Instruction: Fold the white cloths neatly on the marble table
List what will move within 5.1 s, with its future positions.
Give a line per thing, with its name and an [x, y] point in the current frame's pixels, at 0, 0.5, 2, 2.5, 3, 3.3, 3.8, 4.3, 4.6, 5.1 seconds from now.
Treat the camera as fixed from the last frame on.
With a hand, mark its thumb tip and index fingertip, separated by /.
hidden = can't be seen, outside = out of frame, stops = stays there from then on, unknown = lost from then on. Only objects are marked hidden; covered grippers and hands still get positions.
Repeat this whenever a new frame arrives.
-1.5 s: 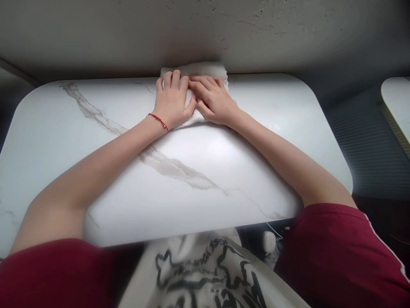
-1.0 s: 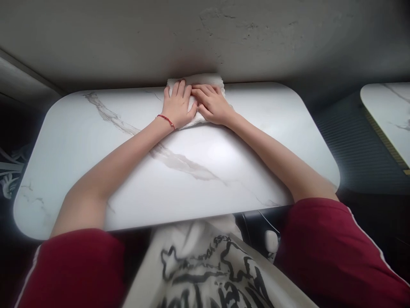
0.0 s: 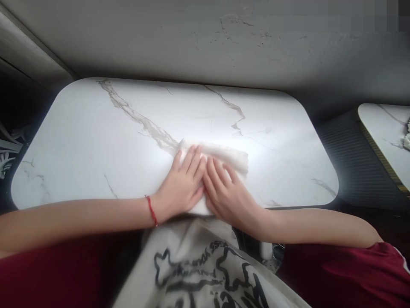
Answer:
folded white cloth: [208, 177] [185, 129] [145, 93] [147, 96] [152, 147] [123, 172] [89, 134] [117, 90] stops
left hand: [204, 184]/[208, 158] [183, 134]/[185, 112] [145, 91]/[142, 77] [144, 100]/[142, 84] [146, 149]/[147, 129] [117, 180]/[112, 154] [84, 138]/[71, 121] [113, 90]/[104, 78] [127, 85]/[116, 75] [122, 83]/[109, 80]
right hand: [203, 194]/[194, 167] [186, 137]/[174, 120] [143, 92]/[136, 88] [144, 101]/[138, 92] [149, 157]/[142, 134] [118, 189]/[109, 165] [115, 158]/[109, 150] [122, 91]/[137, 106] [120, 92]/[113, 86] [120, 93]/[111, 86]

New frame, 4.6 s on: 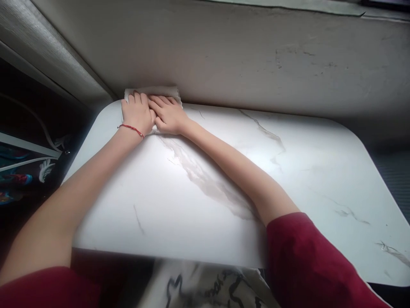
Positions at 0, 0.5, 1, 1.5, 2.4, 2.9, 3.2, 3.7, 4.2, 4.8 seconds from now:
folded white cloth: [153, 109] [153, 109] [189, 196] [203, 158] [216, 119] [222, 133] [237, 182] [254, 217] [257, 160] [264, 126]
left hand: [162, 107]/[152, 95] [161, 108]/[145, 100] [183, 203]/[185, 172] [197, 159]/[194, 138] [214, 118]/[212, 99] [219, 134]/[219, 109] [231, 165]/[235, 149] [247, 201]/[255, 179] [257, 147]/[258, 135] [270, 111]/[267, 103]
right hand: [154, 113]/[147, 104] [155, 115]/[146, 105] [182, 218]/[177, 185] [199, 173]/[193, 146] [217, 124]/[219, 106] [225, 144]/[228, 124] [246, 186]/[246, 170] [254, 216]/[251, 188] [258, 159]/[261, 134] [267, 118]/[270, 102]

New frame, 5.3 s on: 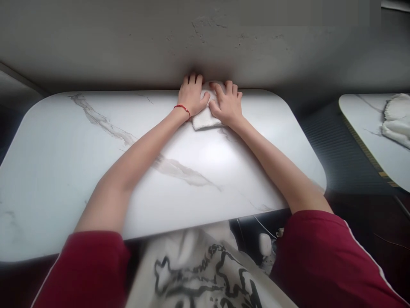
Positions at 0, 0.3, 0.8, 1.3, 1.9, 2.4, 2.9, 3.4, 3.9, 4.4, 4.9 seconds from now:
folded white cloth: [212, 105] [216, 119] [254, 184] [255, 140] [261, 106] [263, 109] [286, 152] [266, 159] [221, 124] [215, 111] [214, 110]
left hand: [208, 93]/[206, 85] [214, 105]/[212, 96] [257, 178]/[252, 167] [257, 129]/[256, 117] [265, 96]/[262, 88] [266, 104]/[261, 91] [294, 151]/[288, 135] [271, 159]/[268, 140] [222, 122]/[220, 105] [214, 106]/[210, 93] [212, 103]/[208, 88]
right hand: [210, 98]/[210, 86] [214, 116]/[214, 98] [259, 181]/[258, 155] [255, 135]/[254, 114] [264, 103]/[263, 87] [266, 106]/[266, 89] [293, 150]/[294, 131] [273, 155]/[274, 135] [225, 120]/[224, 103] [216, 105]/[215, 89] [215, 101]/[215, 86]

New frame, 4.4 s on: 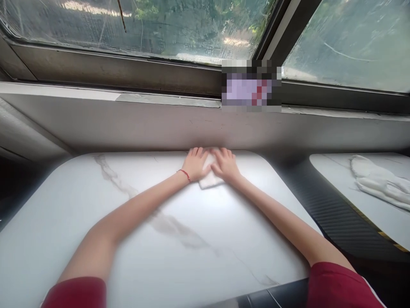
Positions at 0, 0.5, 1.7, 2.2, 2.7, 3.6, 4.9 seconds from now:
folded white cloth: [212, 168] [211, 167] [196, 241] [158, 189] [145, 169] [146, 167] [148, 167]
left hand: [210, 165]/[207, 154] [209, 162]/[206, 151] [191, 236]/[192, 207] [154, 185]/[156, 169] [141, 165]/[144, 154] [144, 162]/[145, 153] [146, 163]/[145, 154]
right hand: [213, 163]/[211, 151] [212, 160]/[211, 149] [193, 240]/[195, 207] [159, 186]/[158, 168] [145, 167]/[146, 154] stops

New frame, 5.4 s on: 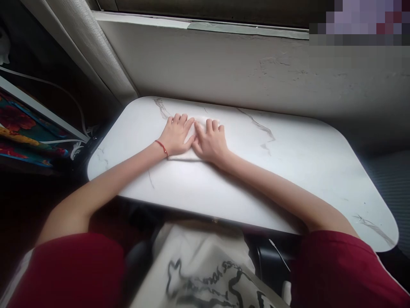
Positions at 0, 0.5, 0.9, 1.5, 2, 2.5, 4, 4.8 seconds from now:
folded white cloth: [192, 139] [167, 178] [146, 152] [162, 109] [163, 107] [163, 117] [193, 112] [192, 115]
left hand: [194, 136]/[194, 121] [163, 175]/[169, 151] [146, 146]/[146, 129] [163, 105]/[161, 98] [167, 100]/[162, 98] [165, 116]/[161, 104] [194, 105]/[193, 97] [192, 113]/[190, 101]
right hand: [195, 139]/[196, 122] [163, 179]/[158, 158] [149, 149]/[145, 132] [161, 108]/[160, 100] [163, 104]/[163, 97] [164, 117]/[161, 106] [195, 107]/[193, 98] [194, 114]/[192, 105]

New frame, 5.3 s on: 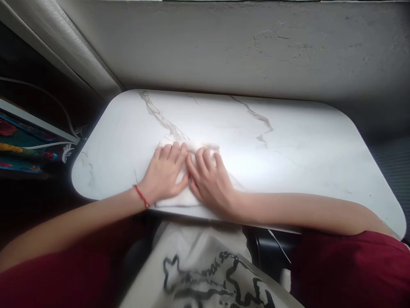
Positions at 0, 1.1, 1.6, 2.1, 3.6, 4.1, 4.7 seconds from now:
folded white cloth: [186, 174] [224, 109] [225, 108] [226, 107] [254, 181] [280, 141] [310, 114]
left hand: [186, 171]/[187, 147] [228, 105]/[224, 91] [229, 103]/[224, 90] [229, 102]/[225, 89] [263, 178]/[260, 156] [289, 135]/[284, 117] [319, 107]/[309, 96]
right hand: [188, 177]/[189, 153] [228, 106]/[225, 93] [228, 106]/[226, 92] [229, 104]/[227, 91] [266, 184]/[267, 162] [289, 140]/[287, 125] [323, 111]/[317, 99]

